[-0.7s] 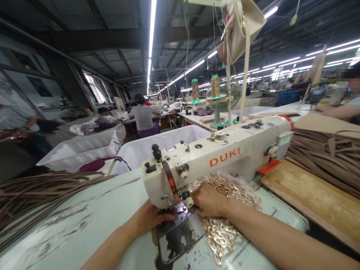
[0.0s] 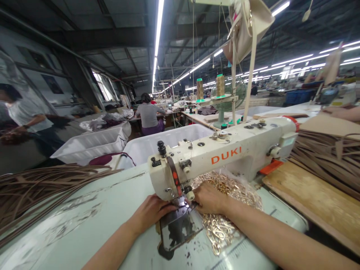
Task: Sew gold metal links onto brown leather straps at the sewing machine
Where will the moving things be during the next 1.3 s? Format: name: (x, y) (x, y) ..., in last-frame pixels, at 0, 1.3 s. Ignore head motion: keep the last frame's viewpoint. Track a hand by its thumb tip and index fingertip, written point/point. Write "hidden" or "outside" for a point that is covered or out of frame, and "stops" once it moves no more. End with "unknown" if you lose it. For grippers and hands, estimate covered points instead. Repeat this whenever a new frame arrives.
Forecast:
brown leather strap: (174, 205) (170, 219)
left hand: (175, 208)/(179, 204) (165, 232)/(177, 211)

